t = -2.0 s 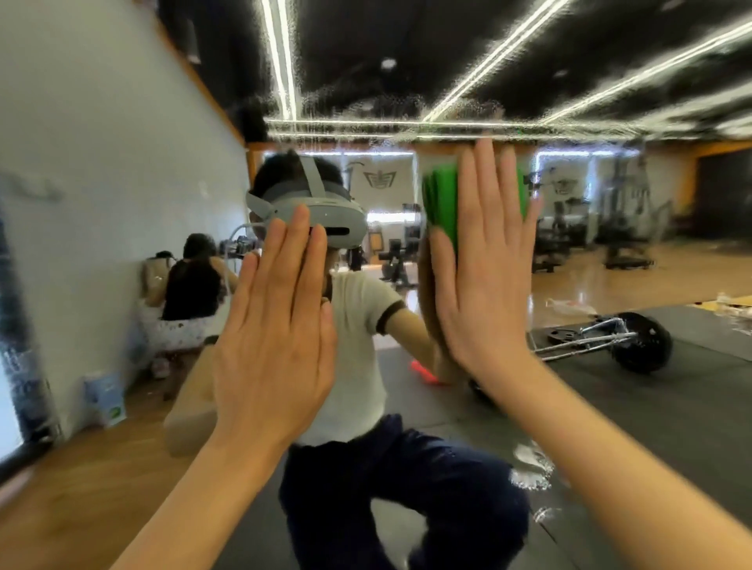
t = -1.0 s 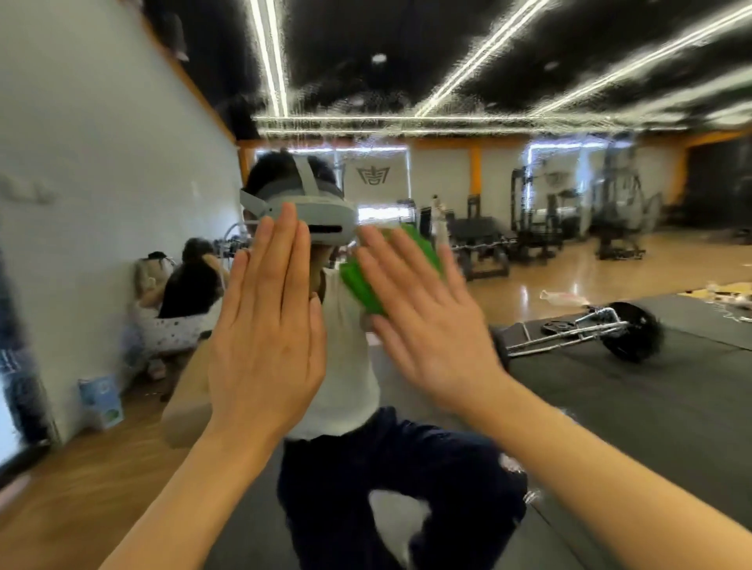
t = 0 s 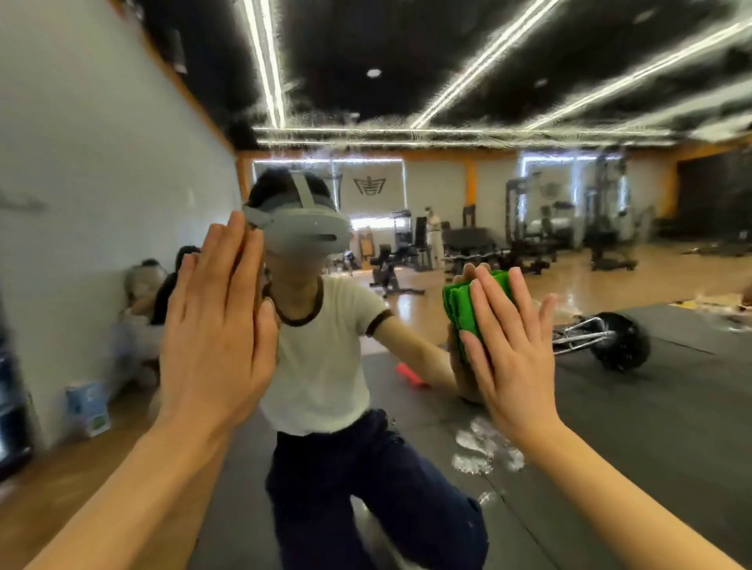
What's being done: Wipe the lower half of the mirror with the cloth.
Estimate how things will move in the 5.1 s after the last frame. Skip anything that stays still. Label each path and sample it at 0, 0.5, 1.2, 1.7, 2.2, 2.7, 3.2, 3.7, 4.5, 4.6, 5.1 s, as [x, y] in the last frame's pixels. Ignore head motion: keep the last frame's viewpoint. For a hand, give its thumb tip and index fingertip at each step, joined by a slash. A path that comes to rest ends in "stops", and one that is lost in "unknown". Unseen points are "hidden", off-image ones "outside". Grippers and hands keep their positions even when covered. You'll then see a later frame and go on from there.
folded green cloth: [484, 308] [475, 304] [540, 238] [578, 194] [534, 264] [587, 290] [642, 292] [662, 268] [622, 216] [692, 215] [720, 190]
left hand: [263, 293]/[240, 222] [358, 251]/[346, 182] [362, 252]/[352, 183] [363, 251]/[352, 181] [359, 249]/[349, 182] [361, 250]/[350, 181] [477, 234]/[497, 163] [484, 233]/[488, 171] [485, 235]/[489, 174] [488, 235]/[487, 174] [512, 237]/[503, 172]
right hand: [471, 318]/[482, 269] [463, 323]/[457, 279] [518, 251]/[547, 197] [554, 206]/[583, 158] [507, 276]/[533, 227] [559, 300]/[589, 254] [621, 303]/[640, 262] [642, 275]/[665, 236] [606, 230]/[613, 183] [680, 220]/[701, 182] [703, 197]/[736, 155]

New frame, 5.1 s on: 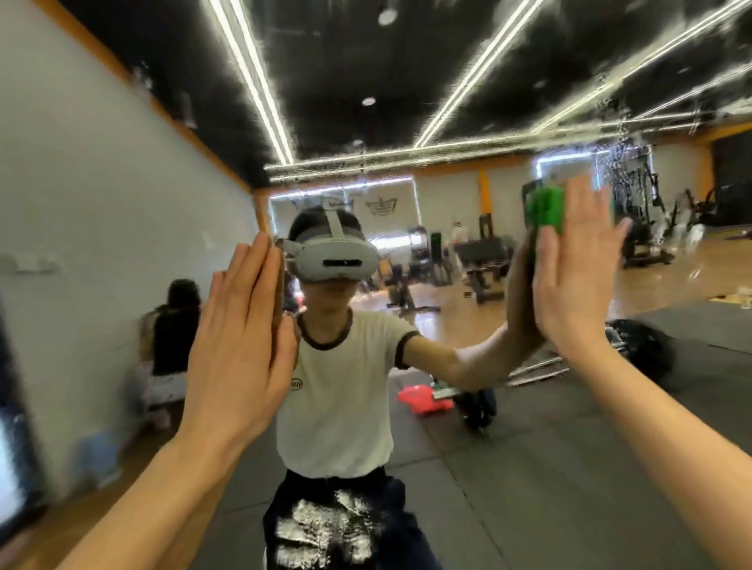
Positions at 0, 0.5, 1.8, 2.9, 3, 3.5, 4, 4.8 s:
folded green cloth: [569, 217] [605, 248] [552, 158] [568, 257] [565, 227] [552, 278] [554, 321] [536, 423]
left hand: [289, 307]/[270, 239] [412, 275]/[423, 210] [424, 276]/[424, 213] [428, 276]/[424, 216] [425, 276]/[423, 216] [422, 278]/[421, 216] [422, 275]/[420, 216] [399, 327]/[413, 276]
right hand: [551, 228]/[580, 177] [593, 253]/[624, 215] [537, 168]/[543, 119] [557, 265]/[564, 217] [553, 234]/[568, 187] [540, 288]/[542, 237] [536, 329]/[538, 278] [517, 440]/[515, 391]

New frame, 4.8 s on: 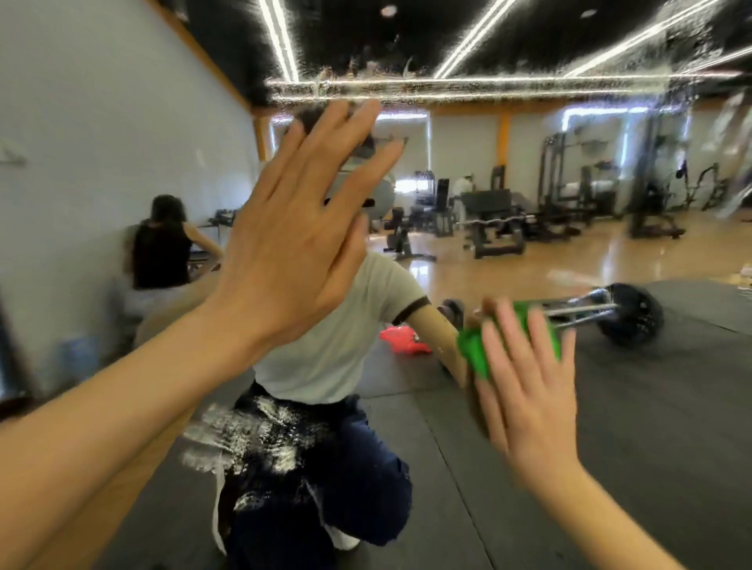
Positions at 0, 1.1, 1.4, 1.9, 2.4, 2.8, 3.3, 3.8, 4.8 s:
folded green cloth: [509, 348] [404, 352] [415, 165] [387, 228] [347, 296] [388, 302] [365, 333] [338, 310] [282, 345]
left hand: [352, 204]/[377, 135] [293, 293]/[316, 233] [289, 289]/[314, 227] [289, 290]/[296, 219] [120, 324]/[108, 246] [121, 324]/[105, 249] [121, 325]/[105, 250] [117, 326]/[105, 250] [104, 389]/[103, 317]
right hand: [483, 365]/[490, 309] [377, 381]/[382, 320] [399, 174]/[423, 116] [356, 225]/[376, 169] [318, 303]/[336, 254] [369, 323]/[387, 282] [342, 351]/[357, 310] [317, 336]/[325, 284] [273, 367]/[274, 311]

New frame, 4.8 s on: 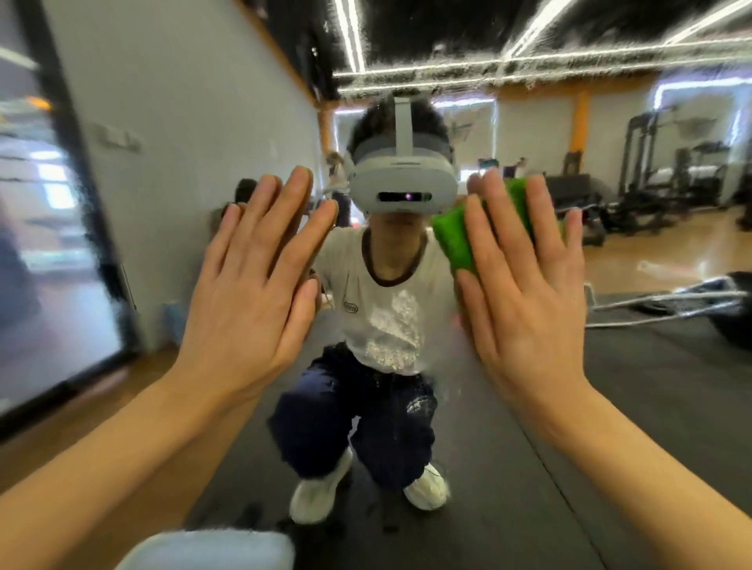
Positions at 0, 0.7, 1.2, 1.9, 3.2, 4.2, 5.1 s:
folded green cloth: [488, 228] [388, 377] [432, 388] [397, 333] [435, 370] [546, 330] [594, 298]
right hand: [473, 255]/[484, 188] [377, 404]/[366, 352] [420, 415]/[404, 370] [394, 358]/[373, 308] [430, 394]/[414, 343] [517, 349]/[540, 288] [571, 314]/[600, 255]

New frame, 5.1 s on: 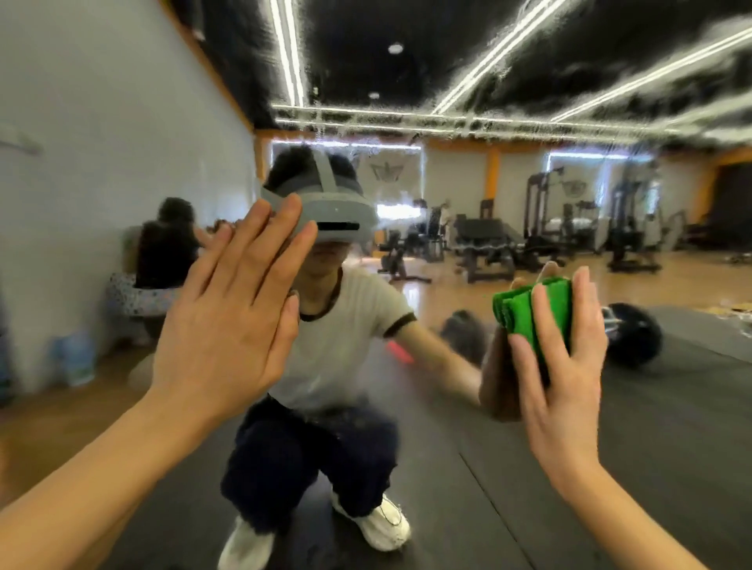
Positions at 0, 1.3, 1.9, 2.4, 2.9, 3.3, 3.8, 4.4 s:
folded green cloth: [537, 315] [341, 244] [298, 380] [249, 302] [235, 261] [253, 370] [319, 427] [374, 328]
left hand: [293, 284]/[296, 208] [224, 260]/[205, 176] [137, 283]/[101, 191] [133, 288]/[93, 203] [130, 298]/[104, 211] [201, 459]/[181, 341] [271, 414]/[258, 364] [268, 323]/[277, 251]
right hand: [520, 329]/[539, 280] [324, 265]/[318, 201] [297, 396]/[251, 362] [241, 325]/[197, 273] [219, 294]/[199, 227] [244, 393]/[228, 344] [316, 402]/[326, 334] [379, 318]/[375, 299]

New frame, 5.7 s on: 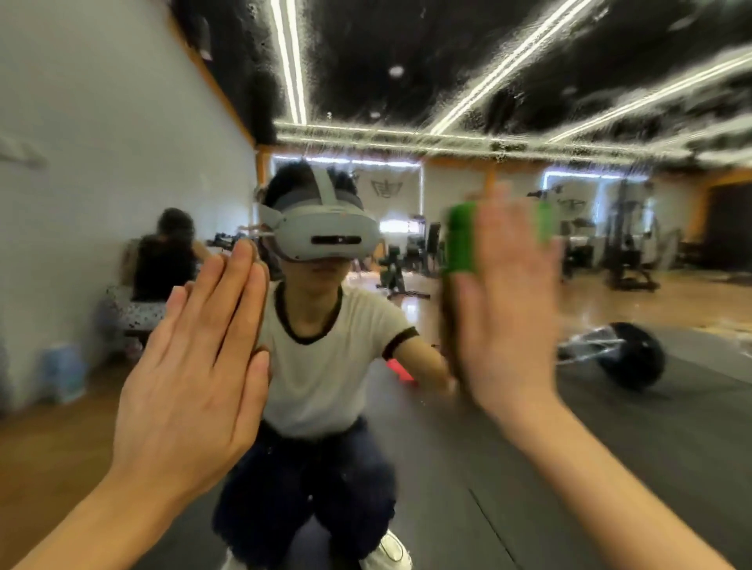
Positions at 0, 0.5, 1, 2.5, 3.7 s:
folded green cloth: [499, 241] [533, 300] [534, 361] [516, 135] [170, 121]
left hand: [267, 337]/[254, 248] [269, 335]/[256, 252] [264, 340]/[244, 249] [99, 334]/[73, 248] outside
right hand: [469, 266]/[499, 197] [512, 322]/[537, 254] [507, 383]/[541, 317] [489, 142]/[520, 60] [143, 152]/[149, 66]

